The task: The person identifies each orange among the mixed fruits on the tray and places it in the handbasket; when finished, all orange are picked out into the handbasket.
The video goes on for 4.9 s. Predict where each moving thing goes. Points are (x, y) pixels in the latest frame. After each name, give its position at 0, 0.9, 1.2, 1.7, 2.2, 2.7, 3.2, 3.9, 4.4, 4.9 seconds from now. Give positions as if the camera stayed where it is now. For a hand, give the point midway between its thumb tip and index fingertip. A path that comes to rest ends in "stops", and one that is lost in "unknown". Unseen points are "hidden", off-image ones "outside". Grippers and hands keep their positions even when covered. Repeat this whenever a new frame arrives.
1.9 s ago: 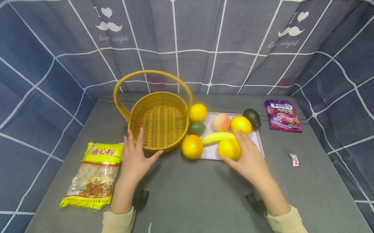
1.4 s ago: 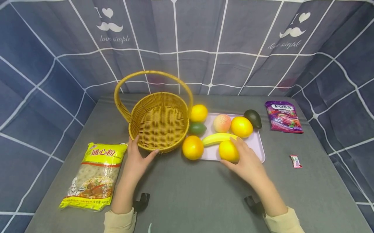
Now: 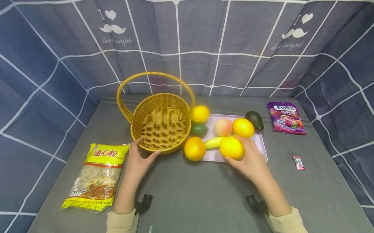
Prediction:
yellow oval citrus fruit: (232, 148) (178, 133) (168, 130) (165, 132) (166, 137) (168, 137) (173, 137) stops
round orange: (195, 149) (195, 149) (195, 149) (195, 149) (195, 149) (195, 149) (195, 149) (195, 149) (200, 154) (199, 154)
right hand: (230, 148) (173, 132) (163, 129) (159, 130) (161, 134) (160, 135) (171, 125) (190, 138) (190, 148) (189, 149)

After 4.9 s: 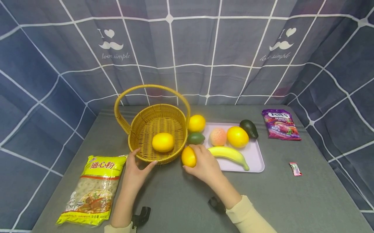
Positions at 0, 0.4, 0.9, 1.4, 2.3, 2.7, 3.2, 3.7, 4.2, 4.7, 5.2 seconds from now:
round orange: (191, 157) (194, 150) (193, 144) (170, 140) (142, 145) (145, 145) (147, 145) (149, 150) stops
right hand: (186, 157) (189, 151) (189, 144) (165, 140) (136, 145) (139, 145) (142, 146) (146, 149) (146, 146) (162, 137) (190, 129)

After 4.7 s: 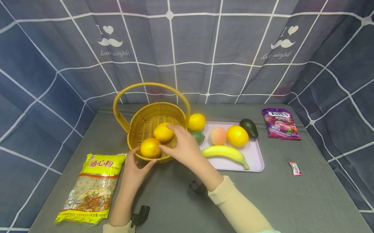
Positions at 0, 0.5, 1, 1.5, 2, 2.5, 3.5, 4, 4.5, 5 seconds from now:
round orange: (237, 136) (237, 136) (237, 136) (237, 136) (237, 135) (237, 136) (236, 130) (218, 128) (194, 135) (172, 140)
right hand: (161, 136) (190, 128) (226, 123) (236, 129) (237, 133) (238, 133) (237, 129) (220, 127) (194, 135) (171, 139)

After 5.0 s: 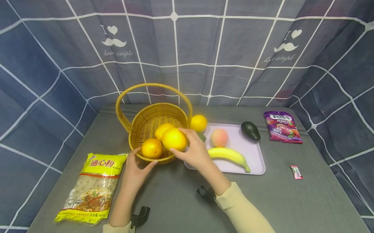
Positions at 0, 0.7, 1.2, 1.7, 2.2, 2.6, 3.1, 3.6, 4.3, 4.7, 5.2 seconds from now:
right hand: (173, 140) (166, 141) (168, 142) (167, 142) (178, 132) (191, 121) stops

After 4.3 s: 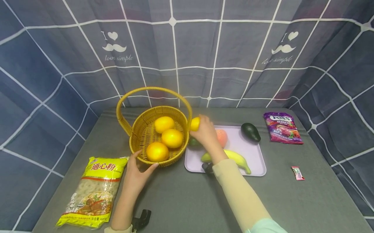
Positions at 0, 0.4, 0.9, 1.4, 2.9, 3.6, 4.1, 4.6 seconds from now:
yellow oval citrus fruit: (196, 124) (196, 124) (197, 123) (199, 122) (183, 119) (152, 132) (149, 133) (148, 132)
right hand: (193, 123) (193, 124) (194, 124) (198, 121) (181, 118) (150, 131) (146, 132) (145, 132)

